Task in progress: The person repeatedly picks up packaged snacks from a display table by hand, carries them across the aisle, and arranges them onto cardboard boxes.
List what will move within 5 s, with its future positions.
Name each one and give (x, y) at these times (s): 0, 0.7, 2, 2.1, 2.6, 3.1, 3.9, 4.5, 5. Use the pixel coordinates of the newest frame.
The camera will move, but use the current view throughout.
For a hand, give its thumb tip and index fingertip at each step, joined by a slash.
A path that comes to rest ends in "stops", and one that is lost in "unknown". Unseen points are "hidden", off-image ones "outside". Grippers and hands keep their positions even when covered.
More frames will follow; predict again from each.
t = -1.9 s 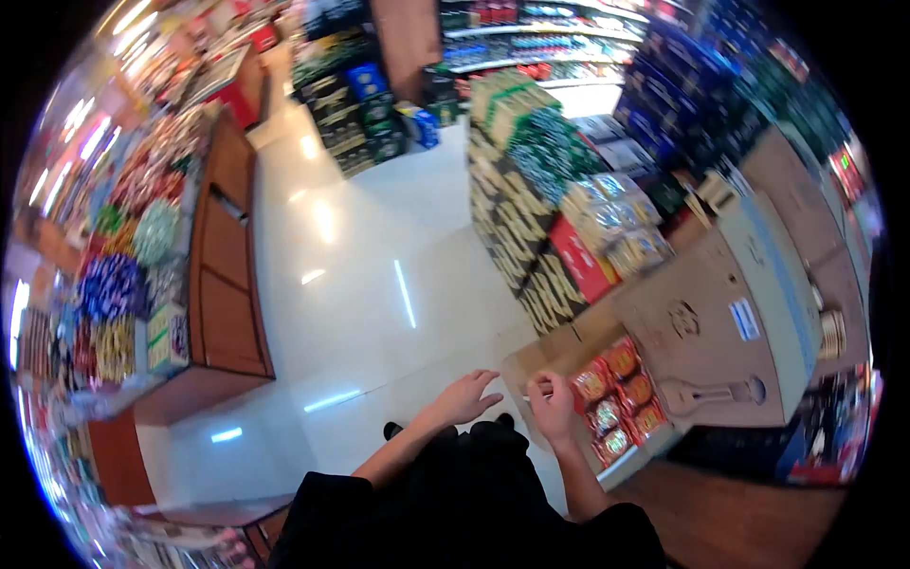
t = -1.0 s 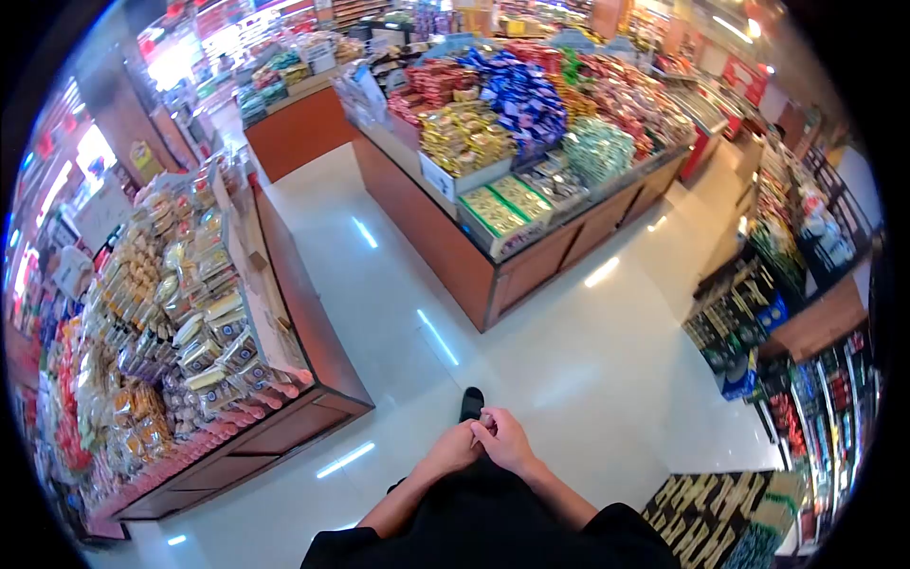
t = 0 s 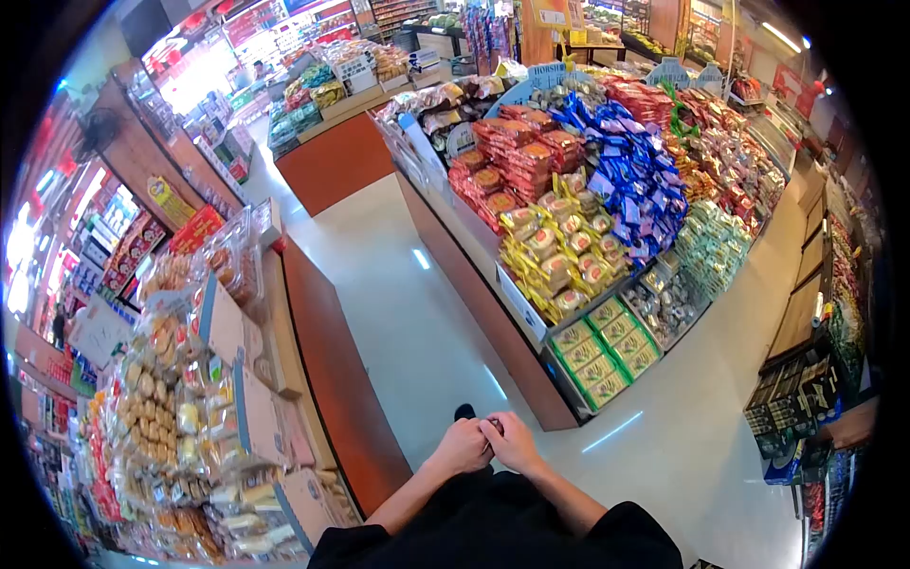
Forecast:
red-wrapped round pastry packet: hidden (464, 153) (448, 160) (447, 169) (508, 326) (526, 555) outside hidden hidden
left hand: (492, 445)/(492, 437) (446, 283)/(447, 277) (432, 170)/(442, 176) (432, 174)/(443, 185) (482, 327)/(499, 337) (512, 539)/(516, 544) outside unknown
right hand: (483, 426)/(489, 421) (439, 260)/(447, 262) (443, 171)/(447, 165) (439, 184)/(443, 178) (485, 356)/(494, 358) (495, 564)/outside outside unknown

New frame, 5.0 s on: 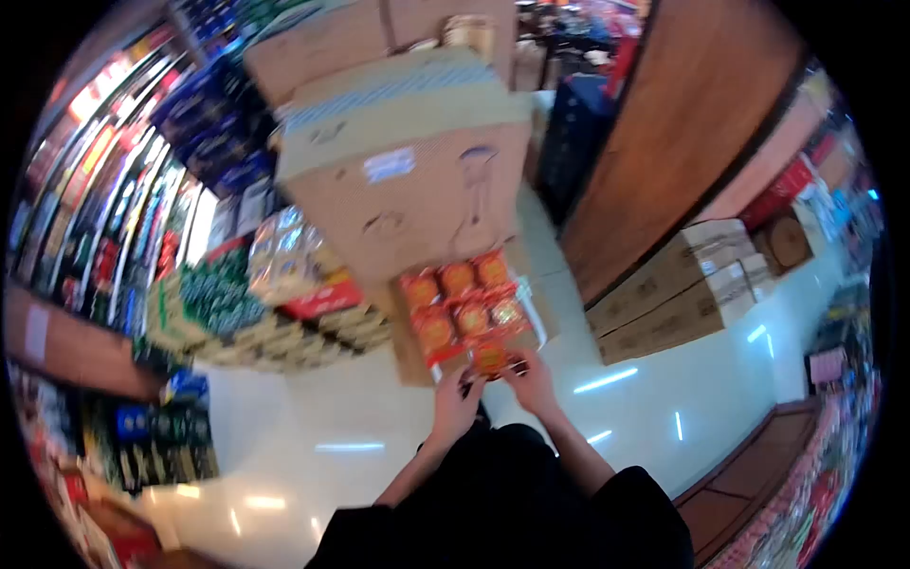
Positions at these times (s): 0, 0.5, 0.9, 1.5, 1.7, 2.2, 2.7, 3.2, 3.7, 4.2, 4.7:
red-wrapped round pastry packet: (489, 358) (467, 313) (470, 314) (471, 321) (471, 321) (471, 321) (471, 321) hidden hidden hidden hidden
left hand: (483, 379)/(473, 366) (475, 334)/(457, 308) (472, 328)/(459, 315) (466, 448)/(474, 441) (468, 475)/(479, 469) (422, 505)/(433, 507) outside outside outside outside unknown
right hand: (499, 372)/(504, 353) (482, 323)/(482, 316) (483, 324)/(487, 315) (461, 438)/(463, 430) (469, 464)/(473, 457) (426, 499)/(430, 496) outside outside outside outside unknown

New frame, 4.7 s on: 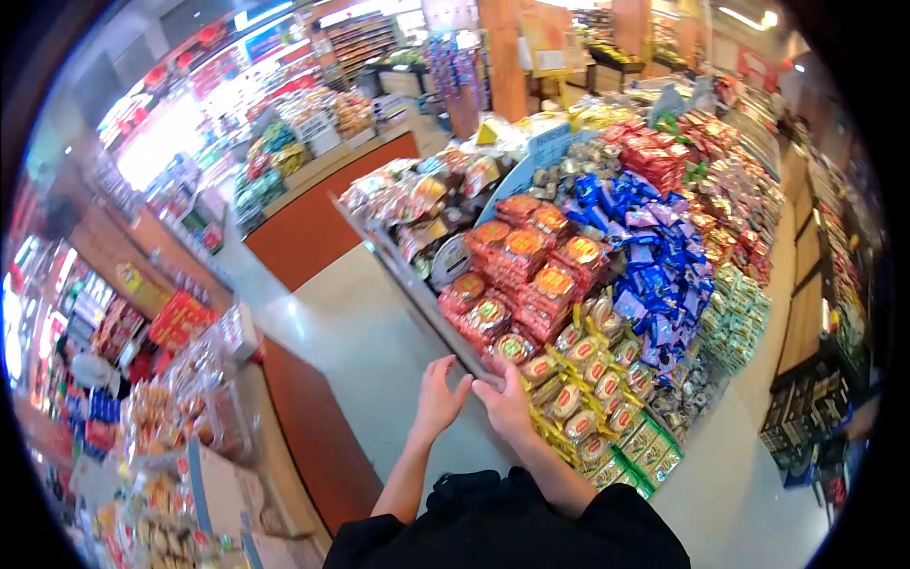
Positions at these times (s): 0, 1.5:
red-wrapped round pastry packet: (513, 349) outside
left hand: (470, 381)/(451, 360) outside
right hand: (475, 383)/(495, 356) outside

